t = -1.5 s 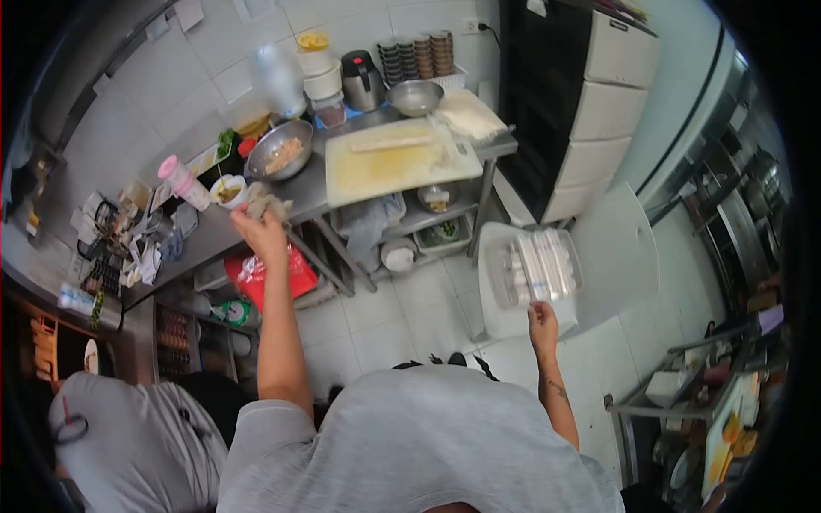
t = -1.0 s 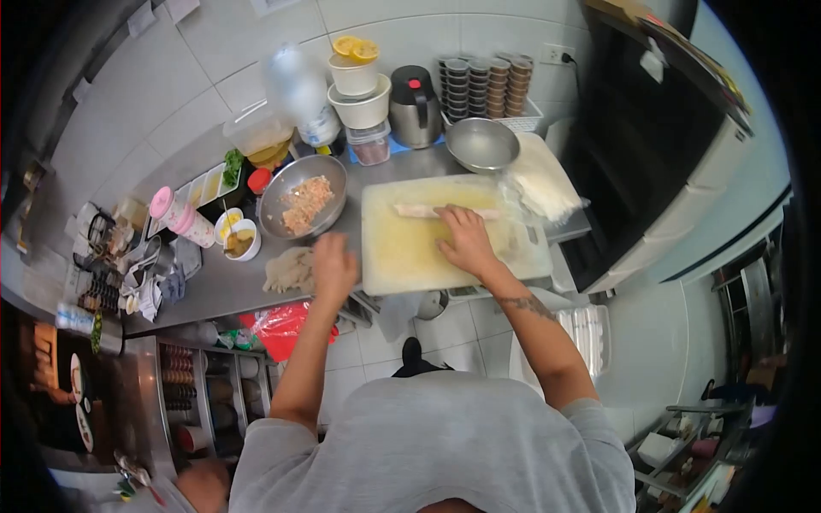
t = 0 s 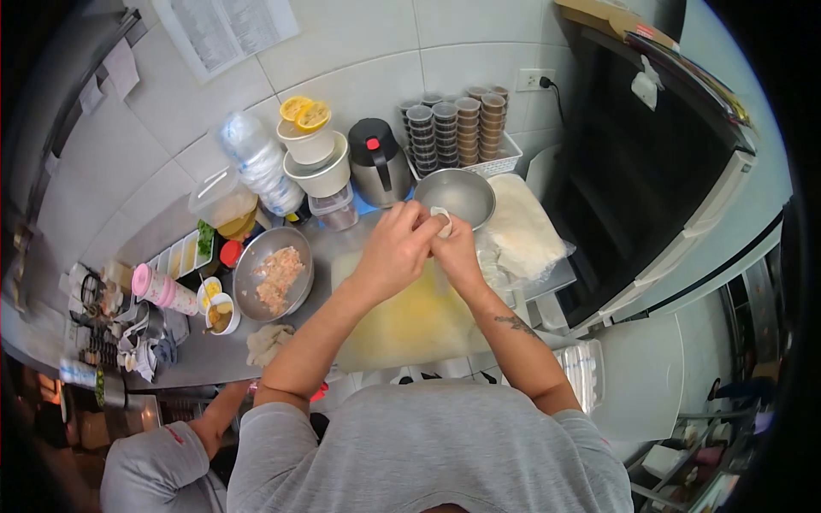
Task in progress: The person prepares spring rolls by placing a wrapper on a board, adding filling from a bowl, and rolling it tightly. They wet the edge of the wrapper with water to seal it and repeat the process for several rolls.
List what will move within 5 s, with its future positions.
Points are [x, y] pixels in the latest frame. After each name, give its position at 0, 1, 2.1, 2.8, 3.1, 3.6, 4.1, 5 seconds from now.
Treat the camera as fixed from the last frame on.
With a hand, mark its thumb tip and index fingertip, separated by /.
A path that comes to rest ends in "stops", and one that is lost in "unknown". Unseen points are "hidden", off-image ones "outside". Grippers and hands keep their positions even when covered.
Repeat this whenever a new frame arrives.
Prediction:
rolled spring roll: [440, 227] [477, 233] [454, 244] [455, 246] [454, 244] [435, 249] [442, 242] [403, 269]
left hand: [423, 240]/[440, 223] [448, 198]/[457, 193] [441, 219]/[458, 214] [468, 210]/[464, 200] [463, 203]/[458, 195] [434, 223]/[452, 209] [441, 240]/[446, 204] [412, 279]/[416, 261]
right hand: [418, 224]/[420, 227] [452, 210]/[458, 224] [436, 211]/[435, 211] [446, 209]/[445, 214] [441, 205]/[439, 208] [432, 204]/[430, 210] [455, 186]/[451, 191] [443, 273]/[442, 258]

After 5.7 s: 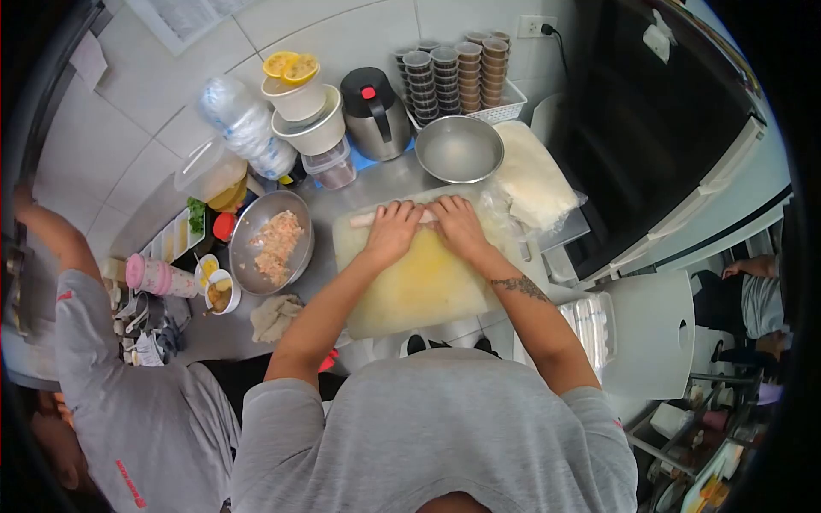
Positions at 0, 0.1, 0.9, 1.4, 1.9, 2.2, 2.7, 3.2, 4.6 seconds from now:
thin round spring roll wrapper: hidden hidden [536, 166] [529, 170] [558, 170] [568, 130] [505, 104] [441, 276] [437, 274]
left hand: [416, 228]/[420, 207] [410, 227]/[413, 208] [462, 228]/[462, 208] [489, 242]/[488, 236] [533, 130]/[537, 113] [551, 74]/[554, 73] [522, 40]/[517, 36] [453, 351]/[472, 324] [371, 272]/[365, 258]
right hand: [433, 225]/[429, 206] [434, 225]/[432, 210] [525, 191]/[523, 183] [541, 165]/[538, 173] [566, 128]/[565, 126] [560, 164]/[582, 127] [545, 173]/[545, 134] [483, 261]/[480, 240] [491, 263]/[491, 245]

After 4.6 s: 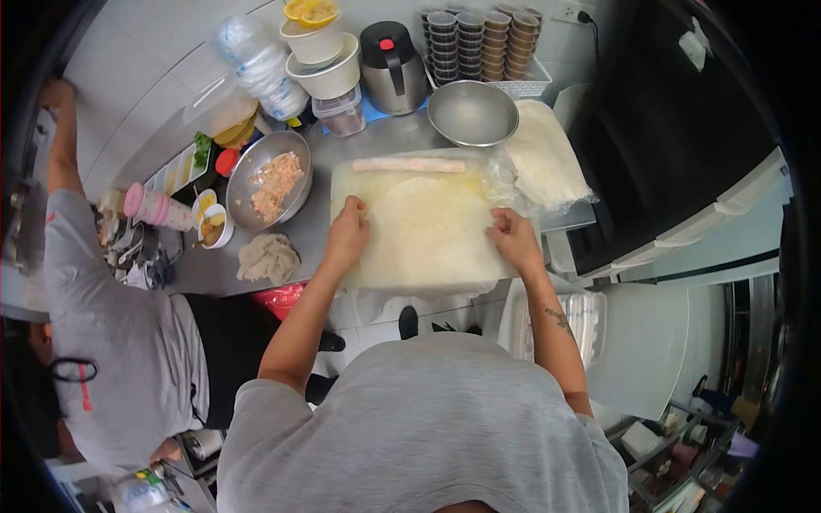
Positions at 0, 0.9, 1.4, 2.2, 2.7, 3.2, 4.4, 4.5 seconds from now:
left hand: [363, 221]/[359, 207] [481, 128]/[485, 128] [417, 192]/[422, 184] [409, 165]/[409, 159] [478, 105]/[482, 103] [460, 207]/[466, 201] [376, 226]/[376, 215] [345, 227]/[341, 218]
right hand: [488, 233]/[491, 214] [486, 233]/[489, 210] [487, 234]/[489, 209] [519, 180]/[518, 165] [525, 181]/[529, 169] [521, 175]/[521, 172] stops

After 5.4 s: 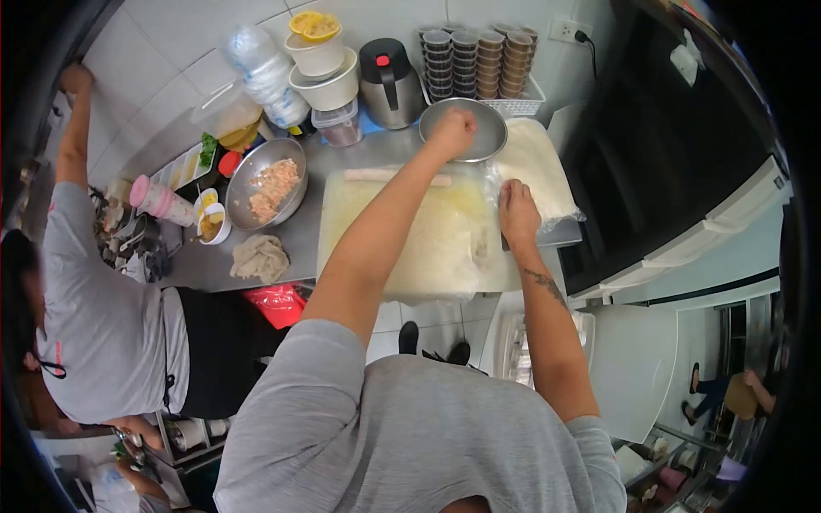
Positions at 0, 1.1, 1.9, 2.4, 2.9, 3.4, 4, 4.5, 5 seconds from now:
portion of pink minced filling: hidden hidden [267, 200] [266, 207] [252, 201] [388, 250] [400, 263] stops
left hand: [471, 135]/[472, 133] [401, 209]/[398, 198] [277, 207]/[271, 198] [282, 217]/[281, 218] [256, 204]/[267, 191] [398, 263]/[400, 253] [398, 273]/[394, 251] [393, 277]/[396, 257] [322, 208]/[308, 193]
right hand: [505, 189]/[508, 188] [504, 189]/[510, 180] [290, 219]/[287, 214] [296, 212]/[294, 207] [296, 212]/[283, 191] [471, 253]/[468, 241] [456, 278]/[455, 261] [413, 266]/[413, 248] [444, 261]/[440, 240]

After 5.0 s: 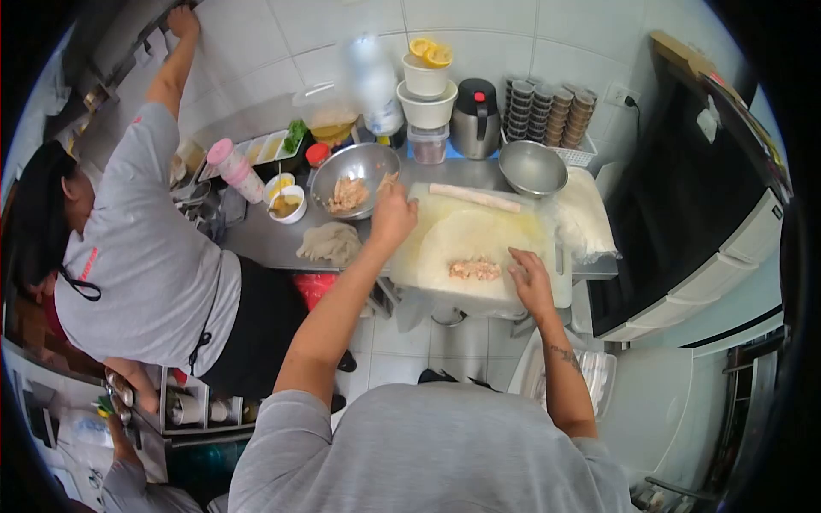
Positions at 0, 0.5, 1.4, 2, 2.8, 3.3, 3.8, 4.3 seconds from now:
left hand: [415, 206]/[403, 190] [400, 184]/[393, 180] [395, 190]/[392, 188] [441, 215]/[443, 213] [450, 265]/[453, 256] [461, 276]/[463, 256] [350, 234]/[342, 202] [362, 222]/[353, 206]
right hand: [512, 269]/[512, 250] [523, 284]/[530, 263] [520, 284]/[529, 262] [526, 283]/[530, 263] [486, 274]/[487, 268] [476, 291]/[482, 245] [486, 301]/[488, 260] [484, 300]/[492, 254]

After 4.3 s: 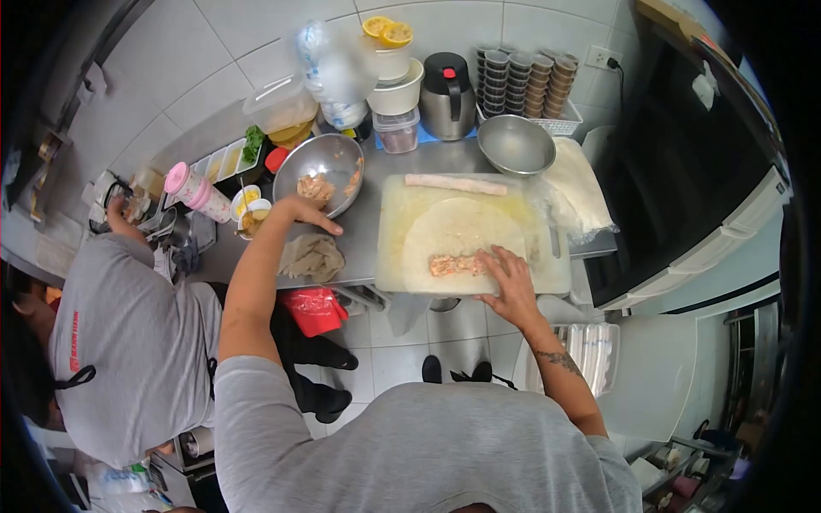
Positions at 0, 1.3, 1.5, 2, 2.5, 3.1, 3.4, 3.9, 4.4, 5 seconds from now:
left hand: [336, 231]/[325, 211] [455, 267]/[463, 263] [449, 263]/[456, 260] [458, 267]/[458, 266] [449, 277]/[455, 260] [434, 275]/[441, 256] [438, 268]/[439, 257] [449, 277]/[453, 257] [440, 275]/[447, 263] [437, 276]/[446, 259]
right hand: [480, 299]/[483, 251] [491, 269]/[490, 261] [494, 271]/[494, 261] [470, 273]/[473, 265] [476, 275]/[474, 257] [495, 272]/[491, 257] [465, 272]/[464, 253] [460, 277]/[460, 260] [470, 274]/[469, 261] [491, 274]/[487, 246]

